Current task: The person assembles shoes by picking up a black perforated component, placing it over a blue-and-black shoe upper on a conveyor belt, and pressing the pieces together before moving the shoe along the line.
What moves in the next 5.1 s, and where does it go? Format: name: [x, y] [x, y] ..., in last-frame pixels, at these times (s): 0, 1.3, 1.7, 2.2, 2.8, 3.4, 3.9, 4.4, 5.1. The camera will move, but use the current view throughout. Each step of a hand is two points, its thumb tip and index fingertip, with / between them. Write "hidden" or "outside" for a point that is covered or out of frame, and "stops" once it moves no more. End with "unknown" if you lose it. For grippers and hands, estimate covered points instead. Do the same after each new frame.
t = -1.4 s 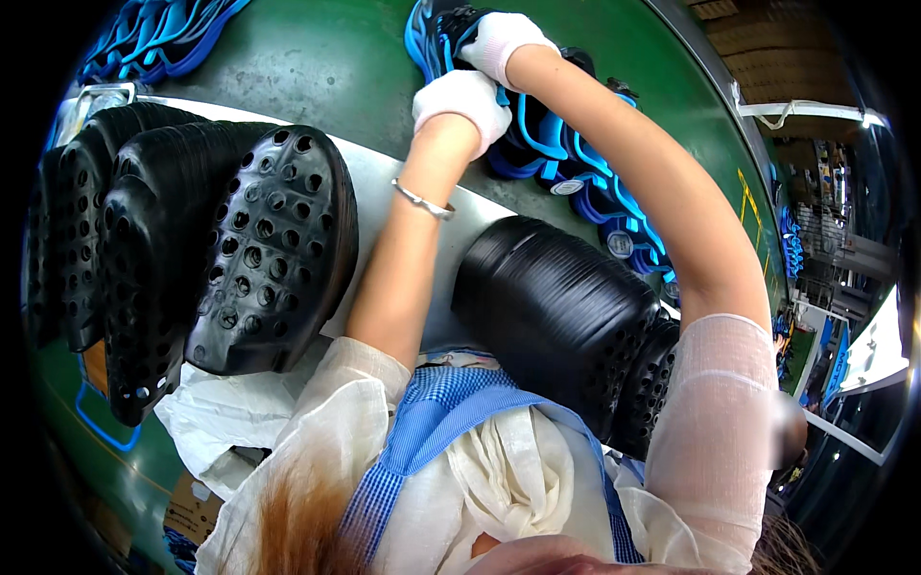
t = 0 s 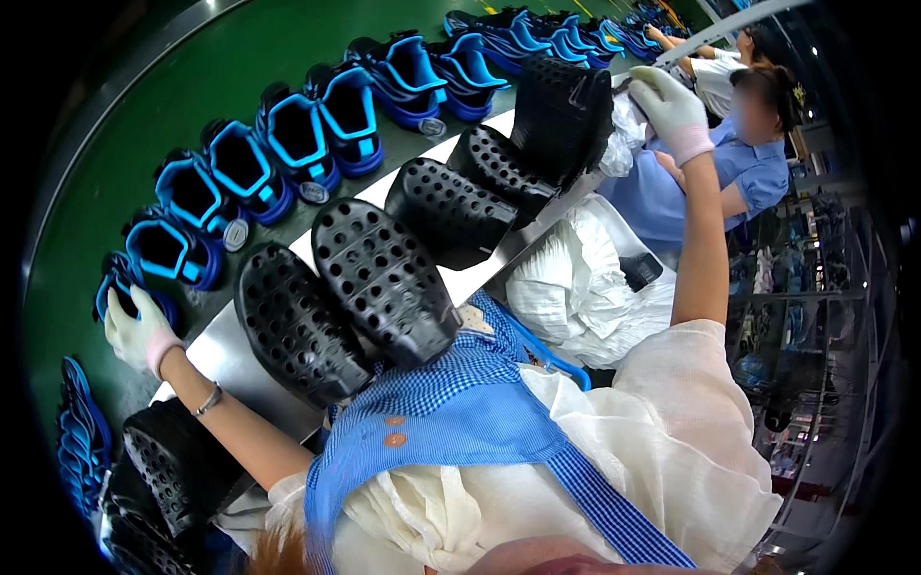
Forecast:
blue-and-black sneaker: [118, 287] [114, 337] stops
blue-and-black sneaker: [166, 247] [166, 247] [166, 247] [166, 247] [166, 247] [135, 282] [144, 282] [144, 283] [130, 312]
black perforated shoe insert: hidden [628, 68] [366, 30] [150, 321] [152, 288] [133, 274] hidden hidden hidden
left hand: [131, 288]/[110, 290] [148, 284]/[141, 278] [115, 272]/[119, 243] [119, 328]/[133, 283] [135, 301]/[150, 278] [173, 280]/[161, 283] [179, 272]/[186, 280] [173, 274]/[178, 293] [235, 229]/[223, 229]
right hand: [629, 82]/[628, 71] [653, 96]/[653, 78] [440, 32]/outside [164, 279]/[138, 271] [146, 284]/[169, 242] [135, 270]/[158, 253] [151, 265]/[148, 262] [128, 279]/[136, 269] [270, 200]/[269, 171]

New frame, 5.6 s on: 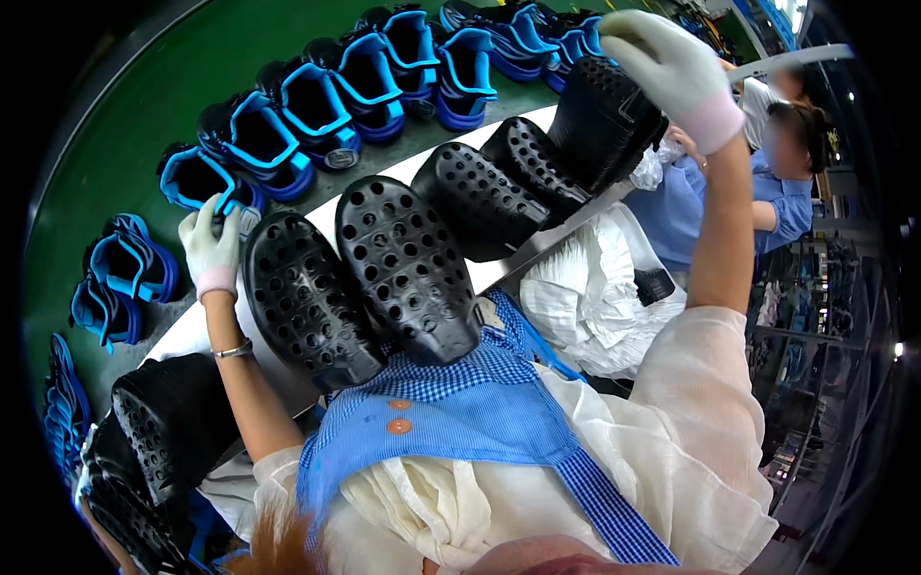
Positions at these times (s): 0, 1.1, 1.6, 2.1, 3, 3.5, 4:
blue-and-black sneaker: [204, 180] [181, 182] [181, 182] [181, 182] [168, 216] [171, 218] [163, 215]
black perforated shoe insert: [616, 89] [632, 38] [151, 272] [186, 235] hidden hidden hidden
left hand: [229, 214]/[214, 199] [179, 227]/[167, 216] [105, 259]/[135, 217] [148, 242]/[181, 223] [225, 208]/[226, 218] [221, 215]/[224, 230] [200, 228]/[194, 237]
right hand: [597, 49]/[593, 31] [663, 68]/[655, 30] [176, 249]/[170, 199] [189, 232]/[212, 193] [186, 209]/[181, 204] [160, 192]/[167, 189] [159, 170]/[172, 148]

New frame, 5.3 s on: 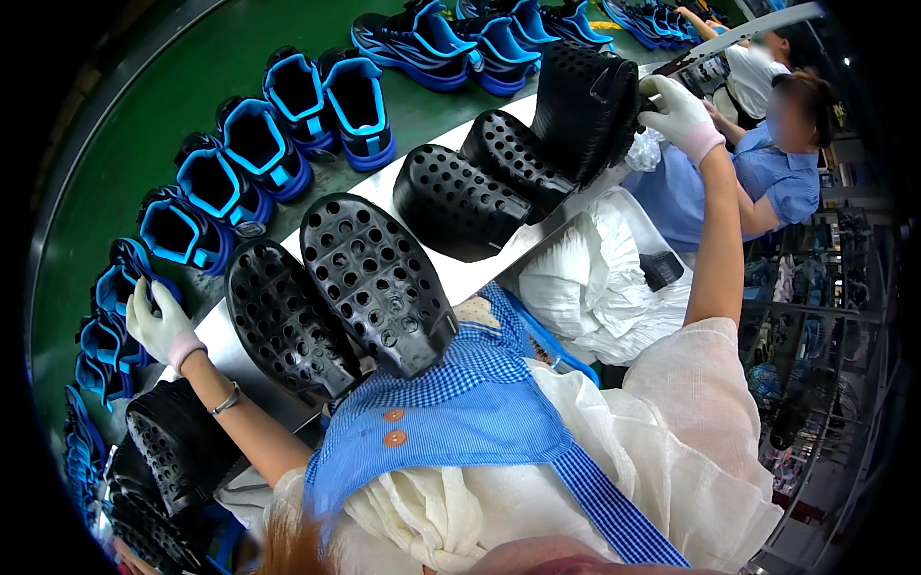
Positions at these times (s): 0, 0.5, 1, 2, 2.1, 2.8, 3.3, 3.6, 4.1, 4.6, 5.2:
blue-and-black sneaker: [129, 276] [121, 321] stops
blue-and-black sneaker: [184, 233] [184, 233] [184, 233] [165, 243] [164, 244] [178, 230] [165, 234] [143, 253] [145, 291] stops
black perforated shoe insert: [602, 83] outside [152, 312] [157, 241] [156, 241] hidden hidden hidden hidden hidden hidden
left hand: [154, 281]/[142, 277] [142, 254]/[134, 242] [120, 312]/[139, 250] [210, 243]/[201, 237] [208, 244]/[200, 239] [212, 245]/[213, 245] [195, 249]/[185, 252] [165, 250]/[143, 248] [214, 232]/[203, 240] [211, 237]/[188, 228] [209, 246]/[189, 237]
right hand: [644, 112]/[644, 89] [652, 28]/outside [189, 300]/[150, 278] [159, 230]/[180, 193] [155, 233]/[176, 196] [184, 233]/[181, 229] [155, 249]/[161, 221] [295, 53]/[309, 27] [625, 91]/[625, 54] [621, 81]/[615, 53] [643, 92]/[640, 67]

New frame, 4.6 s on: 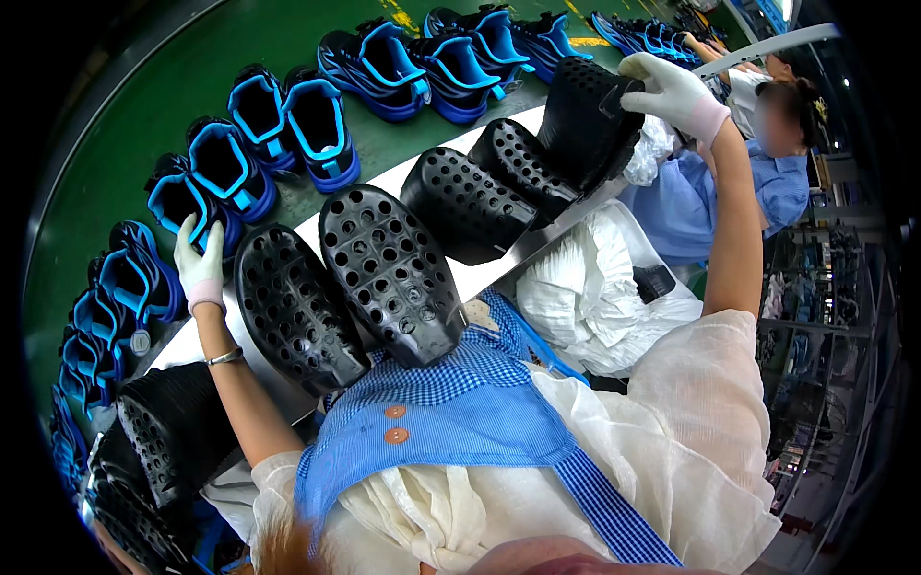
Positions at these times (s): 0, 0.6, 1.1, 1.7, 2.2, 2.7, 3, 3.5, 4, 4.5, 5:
blue-and-black sneaker: [187, 204] [187, 204] [187, 204] [187, 204] [158, 231] [164, 227] [159, 234] [147, 234] [130, 258] [150, 242] [146, 244]
black perforated shoe insert: [602, 89] [612, 94] [398, 47] [189, 271] [179, 213] hidden hidden hidden hidden hidden hidden
left hand: [215, 223]/[193, 213] [214, 232]/[192, 222] [141, 223]/[146, 189] [129, 288]/[143, 263] [202, 240]/[187, 235] [218, 226]/[218, 237] [211, 229]/[214, 237] [196, 227]/[200, 242] [142, 233]/[153, 244] [199, 239]/[193, 247] [195, 237]/[160, 251]
right hand: [627, 99]/[623, 72] [647, 111]/[646, 86] [497, 67]/outside [188, 291]/[211, 239] [173, 216]/[195, 172] [187, 210]/[185, 208] [192, 209]/[185, 208] [164, 214]/[174, 202] [247, 168]/[265, 153] [210, 195]/[221, 179] [160, 227]/[161, 213]

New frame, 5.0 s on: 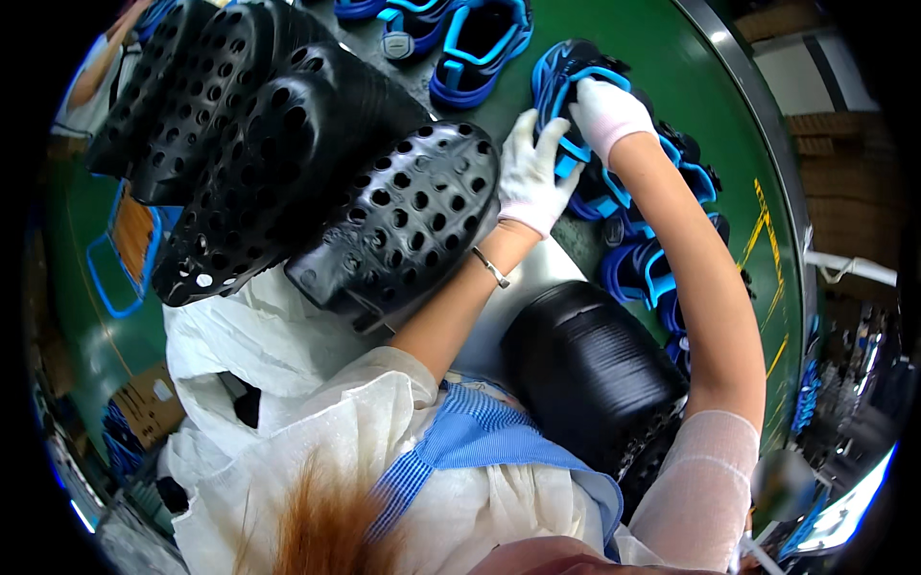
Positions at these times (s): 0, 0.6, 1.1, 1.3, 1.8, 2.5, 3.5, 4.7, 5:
blue-and-black sneaker: [568, 98] [569, 87] [572, 91] [572, 88] [595, 91] [598, 114] stops
black perforated shoe insert: hidden hidden [592, 98] [624, 117] [778, 462] [718, 477] hidden hidden hidden
black perforated shoe insert: hidden hidden hidden hidden hidden hidden hidden [679, 395] [671, 261]
left hand: [574, 165]/[564, 122] [573, 173]/[566, 122] [578, 166]/[556, 118] [577, 161]/[552, 114] [591, 146]/[579, 117] [586, 179]/[601, 129] [559, 186]/[560, 146] [712, 278]/[723, 263] [675, 200]/[694, 197]
right hand: [575, 107]/[587, 104] [594, 98]/[598, 103] [609, 104]/[619, 106] [672, 126]/[675, 123] [773, 498]/[788, 480] [708, 501]/[729, 485] [643, 530]/[691, 502] [640, 489]/[713, 444] [671, 340]/[706, 277]

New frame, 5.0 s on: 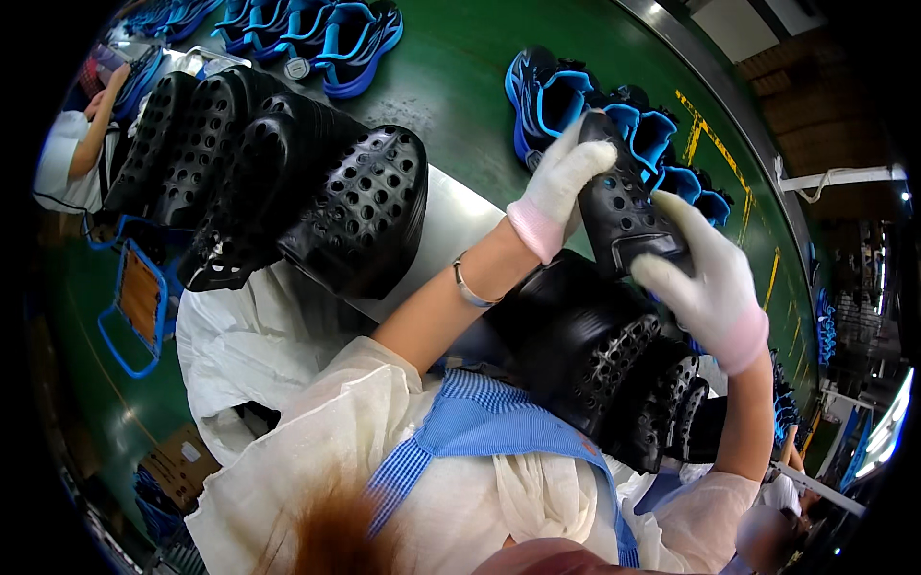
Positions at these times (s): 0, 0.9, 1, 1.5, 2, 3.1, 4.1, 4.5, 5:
blue-and-black sneaker: [550, 101] [532, 110] [532, 108] [521, 106] [509, 94] [484, 83] stops
blue-and-black sneaker: [619, 115] [619, 115] [619, 115] [619, 115] [619, 115] [613, 178] [588, 159] stops
black perforated shoe insert: [622, 201] [566, 123] [551, 117] hidden hidden hidden hidden hidden hidden
black perforated shoe insert: hidden hidden hidden hidden hidden hidden [703, 418] [668, 236] [612, 181]
left hand: [609, 149]/[630, 144] [556, 169]/[551, 153] [558, 170]/[554, 152] [556, 162]/[537, 167] [551, 156]/[525, 153] [606, 218]/[591, 204] [654, 192]/[644, 161] [663, 172]/[676, 185] [620, 198]/[595, 191]
right hand: [638, 265]/[659, 208] [571, 120]/[597, 128] [552, 114]/[581, 119] [535, 120]/[535, 116] [522, 103]/[526, 99] [696, 255]/[695, 251] [672, 487]/[726, 438] [681, 306]/[704, 243] [641, 229]/[660, 234]

